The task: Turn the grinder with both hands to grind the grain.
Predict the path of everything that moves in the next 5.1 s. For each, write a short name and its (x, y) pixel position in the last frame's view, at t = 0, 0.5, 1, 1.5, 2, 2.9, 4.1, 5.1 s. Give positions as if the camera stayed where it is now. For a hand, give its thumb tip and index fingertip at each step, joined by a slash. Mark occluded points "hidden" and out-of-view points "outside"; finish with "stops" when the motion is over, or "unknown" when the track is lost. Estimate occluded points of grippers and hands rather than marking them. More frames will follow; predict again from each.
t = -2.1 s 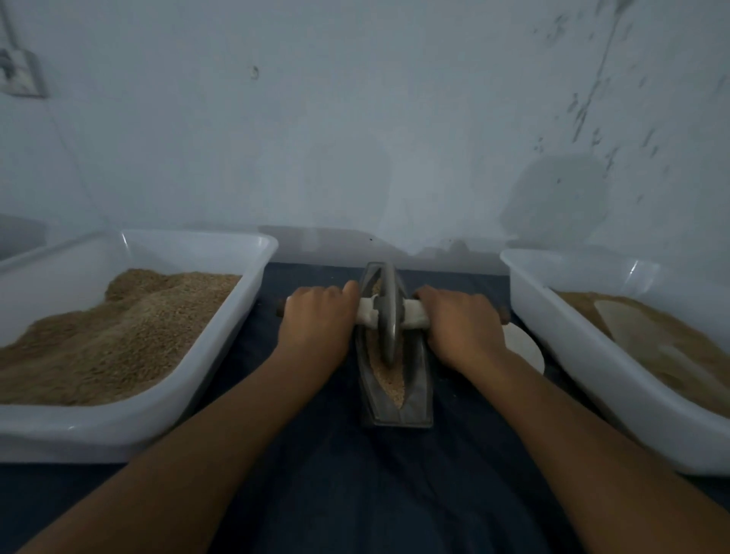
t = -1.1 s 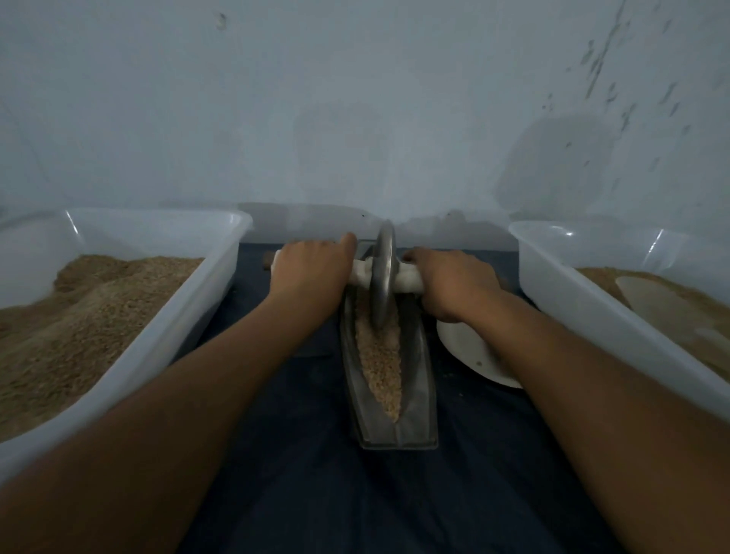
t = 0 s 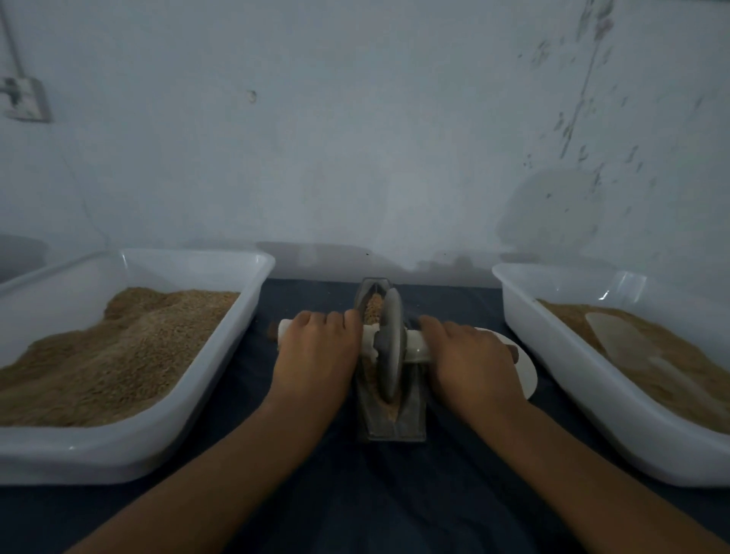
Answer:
metal grinding wheel with handle bar: (391, 344) (385, 326) (384, 312) (385, 329) (387, 340) (382, 306) (391, 342) (388, 327)
left hand: (341, 345)/(347, 330) (343, 324)/(346, 314) (343, 305)/(349, 290) (338, 349)/(343, 332) (326, 372)/(338, 349) (346, 303)/(353, 282) (339, 350)/(347, 334) (343, 329)/(351, 303)
right hand: (437, 376)/(431, 340) (416, 331)/(413, 308) (414, 319)/(406, 281) (425, 330)/(415, 307) (418, 349)/(419, 322) (413, 322)/(399, 285) (431, 352)/(411, 327) (419, 334)/(405, 308)

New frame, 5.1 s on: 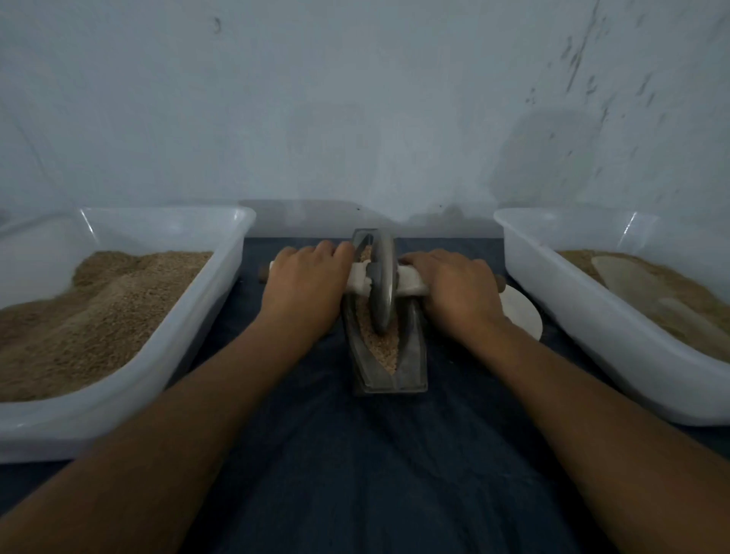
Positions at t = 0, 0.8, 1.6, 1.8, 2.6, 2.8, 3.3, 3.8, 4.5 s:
metal grinding wheel with handle bar: (383, 280) (381, 265) (378, 291) (384, 285) (380, 263) (379, 269) (382, 286) (383, 281) (377, 259)
left hand: (334, 283)/(342, 255) (335, 264)/(341, 238) (334, 308)/(333, 283) (335, 291)/(338, 275) (333, 260)/(337, 246) (334, 267)/(337, 255) (334, 291)/(338, 280) (333, 282)/(335, 272) (336, 257)/(337, 246)
right hand: (417, 285)/(401, 259) (411, 273)/(403, 245) (416, 295)/(409, 280) (417, 293)/(410, 271) (412, 276)/(402, 253) (413, 275)/(405, 255) (414, 291)/(406, 271) (415, 282)/(410, 268) (413, 277)/(402, 247)

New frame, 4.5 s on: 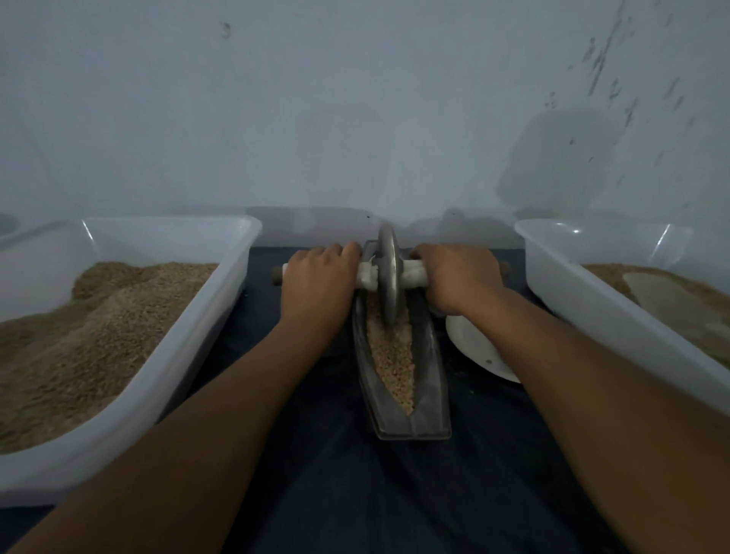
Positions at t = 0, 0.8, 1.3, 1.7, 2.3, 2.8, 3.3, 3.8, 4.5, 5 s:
metal grinding wheel with handle bar: (389, 274) (393, 302) (396, 307) (391, 286) (386, 286) (392, 309) (396, 309) (391, 281) (394, 277) (391, 309)
left hand: (346, 272)/(347, 260) (346, 308)/(348, 292) (344, 312)/(349, 293) (348, 287)/(350, 271) (344, 291)/(345, 273) (334, 316)/(345, 290) (348, 313)/(357, 289) (359, 261)/(351, 257) (362, 254)/(352, 275) (362, 289)/(344, 311)
right hand: (428, 293)/(416, 261) (429, 302)/(427, 292) (437, 312)/(436, 295) (427, 294)/(422, 264) (426, 284)/(421, 261) (439, 324)/(429, 293) (434, 317)/(425, 273) (413, 258)/(408, 275) (416, 252)/(410, 277) (416, 292)/(412, 304)

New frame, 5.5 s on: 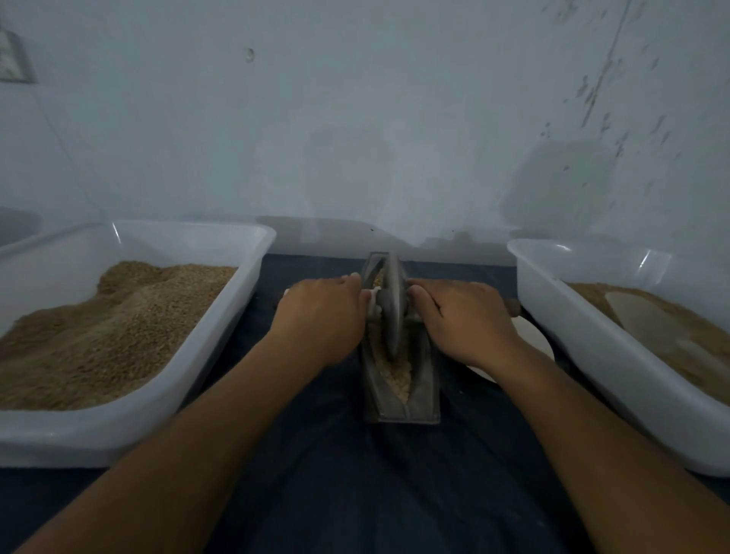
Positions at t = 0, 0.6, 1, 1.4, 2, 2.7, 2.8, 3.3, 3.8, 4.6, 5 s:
metal grinding wheel with handle bar: (394, 304) (392, 280) (394, 294) (396, 316) (394, 299) (390, 285) (394, 288) (389, 312) (391, 303) (386, 284) (394, 304)
left hand: (365, 289)/(353, 285) (368, 263)/(358, 273) (368, 279)/(359, 292) (370, 297)/(347, 318) (367, 286)/(357, 289) (368, 278)/(361, 275) (371, 276)/(362, 281) (366, 298)/(347, 317) (368, 287)/(356, 296) (360, 282)/(355, 282) (373, 289)/(354, 305)
right hand: (416, 284)/(406, 296) (411, 258)/(407, 271) (415, 272)/(410, 294) (421, 299)/(432, 329) (417, 275)/(415, 301) (411, 262)/(410, 280) (415, 269)/(416, 292) (415, 289)/(424, 322) (412, 276)/(423, 312) (408, 261)/(416, 282) (419, 281)/(416, 312)

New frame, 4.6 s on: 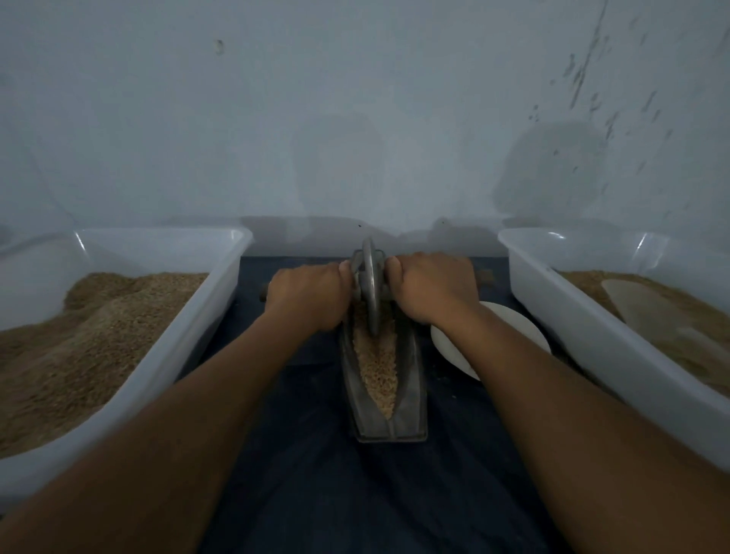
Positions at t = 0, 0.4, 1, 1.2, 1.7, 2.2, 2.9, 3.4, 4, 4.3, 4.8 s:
metal grinding wheel with handle bar: (371, 284) (378, 306) (377, 311) (384, 301) (372, 286) (379, 306) (374, 316) (377, 293) (383, 297) (380, 314) (374, 320)
left hand: (343, 283)/(337, 284) (355, 291)/(336, 309) (350, 307)/(342, 298) (360, 290)/(350, 290) (351, 273)/(342, 282) (361, 283)/(363, 282) (351, 288)/(363, 282) (351, 273)/(346, 279) (358, 276)/(347, 289) (355, 295)/(347, 304) (348, 298)/(351, 291)
right hand: (393, 258)/(402, 281) (403, 280)/(403, 313) (401, 282)/(403, 311) (404, 276)/(401, 296) (394, 256)/(396, 274) (401, 277)/(401, 307) (398, 284)/(398, 314) (390, 261)/(393, 280) (400, 273)/(402, 299) (399, 288)/(403, 317) (398, 289)/(406, 322)

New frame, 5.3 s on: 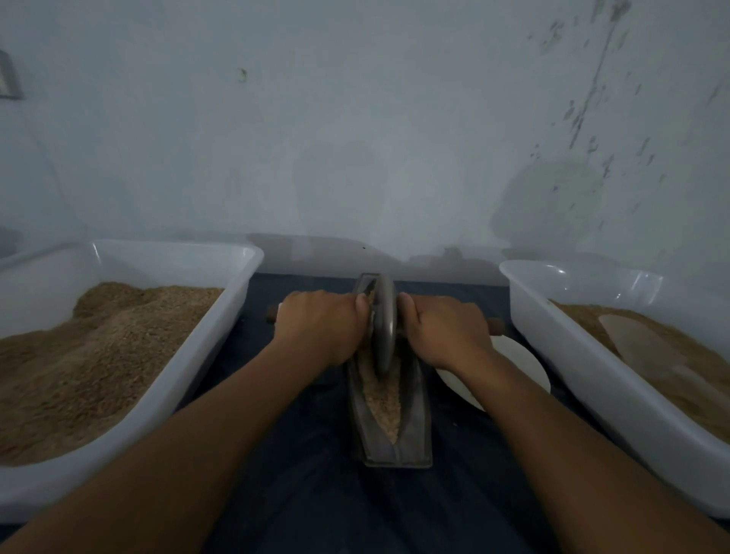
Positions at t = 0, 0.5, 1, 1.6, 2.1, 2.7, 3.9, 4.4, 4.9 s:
metal grinding wheel with handle bar: (384, 322) (386, 318) (389, 339) (388, 350) (383, 333) (382, 313) (384, 345) (391, 353) (385, 337)
left hand: (361, 303)/(349, 317) (359, 307)/(349, 310) (369, 315)/(351, 335) (363, 330)/(356, 344) (354, 312)/(341, 324) (354, 286)/(344, 300) (351, 332)/(348, 332) (355, 352)/(355, 327) (349, 327)/(340, 324)
right hand: (403, 294)/(406, 323) (405, 295)/(408, 317) (414, 318)/(396, 317) (412, 333)/(395, 330) (406, 312)/(395, 311) (403, 287)/(405, 309) (410, 326)/(401, 329) (420, 352)/(415, 339) (413, 331)/(406, 327)

